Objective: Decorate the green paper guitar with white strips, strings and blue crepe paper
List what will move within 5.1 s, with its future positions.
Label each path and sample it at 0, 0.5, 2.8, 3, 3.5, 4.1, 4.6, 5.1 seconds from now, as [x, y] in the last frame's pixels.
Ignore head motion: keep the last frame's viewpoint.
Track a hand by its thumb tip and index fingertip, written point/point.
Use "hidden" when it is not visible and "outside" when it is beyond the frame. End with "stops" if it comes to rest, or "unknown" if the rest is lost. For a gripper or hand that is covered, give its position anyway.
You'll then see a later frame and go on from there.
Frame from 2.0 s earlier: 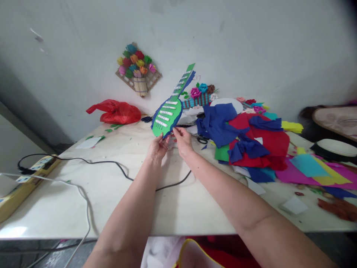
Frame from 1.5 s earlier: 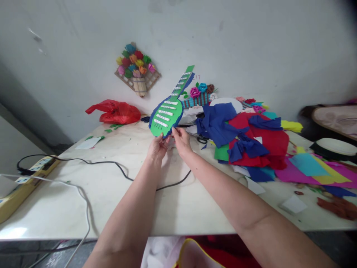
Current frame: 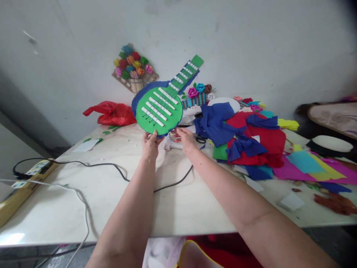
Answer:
green paper guitar with blue trim: [164, 104] [165, 110] [175, 119] [175, 118] [175, 119] [173, 119] [173, 120] [168, 116]
left hand: [158, 131]/[153, 131] [157, 134]/[155, 134] [159, 140]/[160, 136] [159, 140]/[159, 136] [159, 140]/[158, 137] [157, 140]/[156, 137] [157, 140]/[156, 137] [160, 137]/[157, 135]

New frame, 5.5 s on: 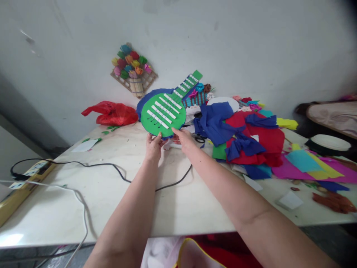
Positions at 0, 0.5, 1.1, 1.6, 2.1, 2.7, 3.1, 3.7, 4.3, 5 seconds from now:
green paper guitar with blue trim: [167, 110] [168, 109] [165, 113] [153, 112] [142, 110] [142, 115] stops
white hot glue gun: [175, 146] [175, 146] [175, 146] [175, 146] [173, 144] [179, 126] [178, 128] [176, 132] [178, 130] [179, 129]
left hand: [163, 134]/[157, 132] [153, 130]/[156, 133] [157, 136]/[158, 137] [151, 134]/[152, 135] [146, 132]/[147, 133] stops
right hand: [173, 129]/[174, 132] [173, 132]/[175, 130] [176, 133]/[175, 131] [175, 133]/[172, 131] [175, 150]/[174, 141] [179, 133]/[180, 133] unknown

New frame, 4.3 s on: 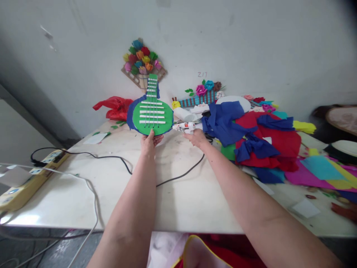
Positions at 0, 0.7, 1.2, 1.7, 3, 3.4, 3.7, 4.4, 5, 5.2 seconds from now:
white hot glue gun: [186, 127] [187, 126] [185, 129] [184, 130] [188, 126] [186, 128] [187, 127] [189, 126] [181, 138] [179, 143]
right hand: [183, 135]/[185, 136] [184, 134]/[187, 135] [183, 136]/[185, 137] [181, 137]/[183, 138] [185, 133]/[189, 137] [184, 136]/[186, 136] [186, 134]/[188, 136] [186, 132]/[189, 134] [181, 143]/[183, 139] [178, 144]/[181, 140]

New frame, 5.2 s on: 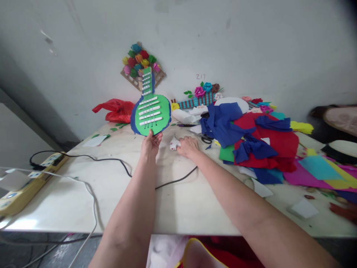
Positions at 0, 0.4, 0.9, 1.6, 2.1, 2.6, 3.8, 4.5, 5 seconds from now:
green paper guitar with blue trim: [150, 108] [155, 107] [168, 112] stops
left hand: [151, 129]/[155, 131] [154, 129]/[158, 131] [160, 132]/[163, 133] stops
right hand: [177, 146]/[180, 142] [179, 139]/[178, 137] [178, 134]/[175, 136] [175, 133]/[174, 135] [175, 133]/[174, 136] [175, 134]/[175, 138] [174, 132]/[174, 135] [176, 130]/[176, 136] [176, 130]/[177, 136]

